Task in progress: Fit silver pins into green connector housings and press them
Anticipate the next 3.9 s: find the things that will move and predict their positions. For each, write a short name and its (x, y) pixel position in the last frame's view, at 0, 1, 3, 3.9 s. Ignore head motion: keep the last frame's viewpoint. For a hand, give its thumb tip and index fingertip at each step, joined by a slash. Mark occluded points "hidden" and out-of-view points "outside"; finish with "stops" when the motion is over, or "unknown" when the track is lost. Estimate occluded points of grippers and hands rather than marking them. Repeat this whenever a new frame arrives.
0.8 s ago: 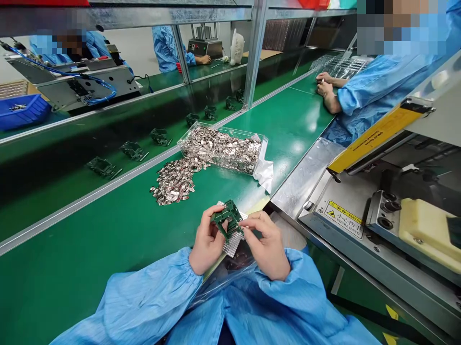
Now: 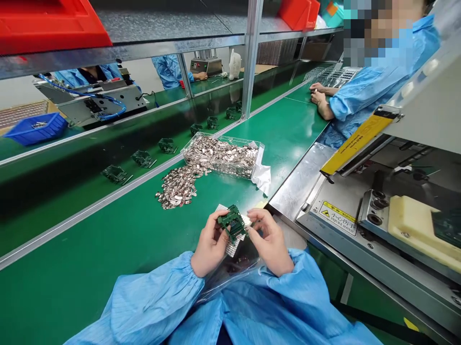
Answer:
green connector housing: (233, 222) outside hidden hidden
green connector housing: (448, 228) outside (87, 195) (105, 180)
left hand: (231, 227)/(229, 213) outside (97, 191)/(74, 189) outside
right hand: (248, 228)/(246, 219) outside (235, 191)/(235, 187) (215, 175)/(221, 176)

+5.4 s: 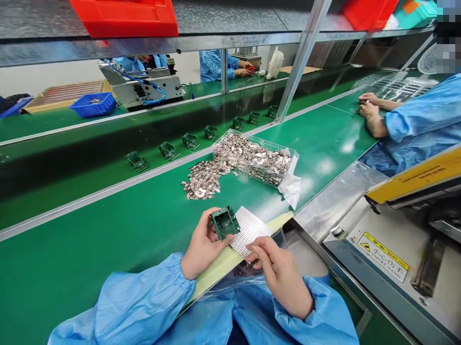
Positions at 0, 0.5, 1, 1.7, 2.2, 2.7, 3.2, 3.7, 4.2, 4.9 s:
green connector housing: (225, 222) (225, 229) (229, 231) (230, 235) (229, 236) (228, 240) (235, 245) (260, 221) (257, 216) (259, 221)
left hand: (234, 235)/(221, 212) (232, 237)/(224, 219) (234, 240)/(227, 222) (229, 237)/(228, 226) (230, 240)/(227, 226) (227, 242)/(226, 229) (231, 245)/(230, 232) (259, 220)/(254, 208) (258, 219)/(251, 207) (255, 227)/(256, 213)
right hand: (254, 246)/(250, 249) (262, 235)/(261, 237) (240, 237)/(238, 240) (236, 237)/(237, 237) (235, 238)/(234, 240) (234, 239)/(236, 241) (257, 245)/(256, 246) (259, 246)/(253, 257) (257, 260)/(260, 271) (261, 225)/(258, 228)

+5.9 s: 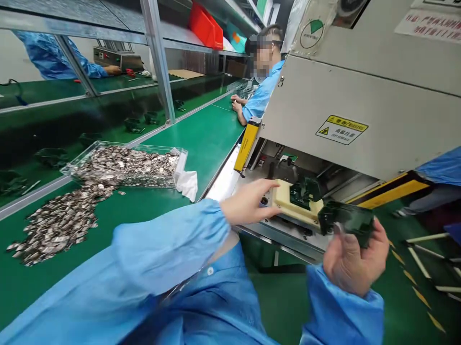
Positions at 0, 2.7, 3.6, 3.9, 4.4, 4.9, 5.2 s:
green connector housing: hidden hidden hidden outside (70, 273) (74, 268) (75, 270)
right hand: (340, 231)/(366, 219) (134, 192)/(132, 193) (147, 205)/(149, 204) (143, 206)/(144, 205) (116, 246)/(115, 251) (109, 264)/(107, 268) (112, 285)/(115, 288)

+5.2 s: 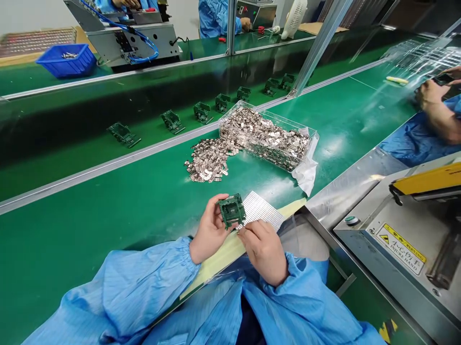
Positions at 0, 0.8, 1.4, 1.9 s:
right hand: (241, 234)/(239, 235) (258, 232)/(251, 222) (257, 233)/(251, 227) (255, 218)/(252, 221)

